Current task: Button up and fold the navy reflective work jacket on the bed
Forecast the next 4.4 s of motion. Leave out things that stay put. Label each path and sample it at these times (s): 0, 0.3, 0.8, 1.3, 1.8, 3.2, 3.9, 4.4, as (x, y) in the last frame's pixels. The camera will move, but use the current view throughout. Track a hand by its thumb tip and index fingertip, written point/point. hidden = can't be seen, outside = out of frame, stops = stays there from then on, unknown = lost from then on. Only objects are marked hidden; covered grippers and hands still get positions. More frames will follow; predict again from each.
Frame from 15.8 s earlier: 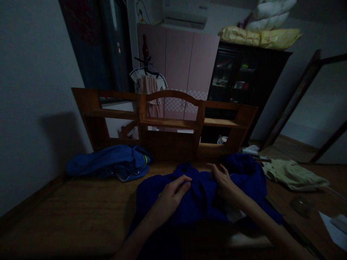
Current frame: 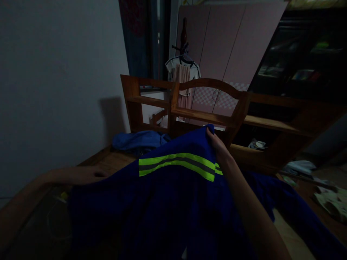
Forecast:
navy work jacket with reflective stripes: (182, 206) (188, 212) (178, 207) (178, 205) (174, 202) (192, 196) stops
right hand: (207, 128)/(202, 132) (229, 131)/(219, 133) (207, 138)/(203, 143) (186, 152)/(186, 152) (197, 162)/(203, 152) (207, 167)/(203, 166) (209, 168)/(204, 164) (202, 169)/(198, 167)

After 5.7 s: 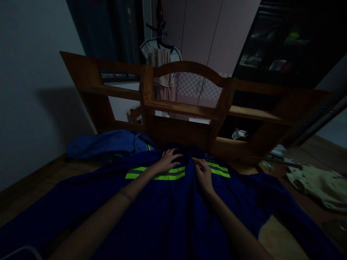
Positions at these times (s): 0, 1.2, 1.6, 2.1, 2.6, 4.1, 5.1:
navy work jacket with reflective stripes: (176, 206) (177, 205) (176, 207) (178, 204) (180, 207) (179, 211) (177, 218)
left hand: (180, 163)/(183, 154) (175, 167)/(177, 166) (173, 168)/(179, 163) (177, 168)/(179, 169) (183, 168)/(184, 167) (183, 170)/(180, 166) (181, 169)/(179, 167)
right hand: (198, 165)/(192, 160) (187, 170)/(182, 169) (185, 176)/(180, 175) (186, 172)/(182, 170) (185, 170)/(186, 169) (186, 169)/(185, 170) unknown

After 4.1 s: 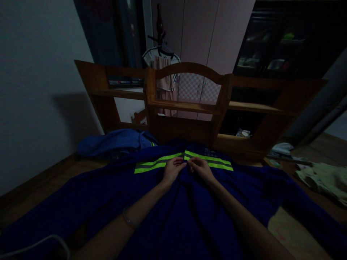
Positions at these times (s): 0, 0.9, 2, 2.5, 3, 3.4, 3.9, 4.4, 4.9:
navy work jacket with reflective stripes: (184, 202) (183, 210) (178, 218) (179, 217) (181, 220) (185, 216) (185, 204) (184, 191) (183, 194)
left hand: (186, 164)/(184, 160) (185, 162)/(183, 162) (185, 163)/(183, 162) (187, 166)/(185, 165) (189, 166)/(188, 165) (152, 153)/(148, 139) (140, 141)/(142, 138) (156, 126)/(154, 120) (188, 168)/(189, 167)

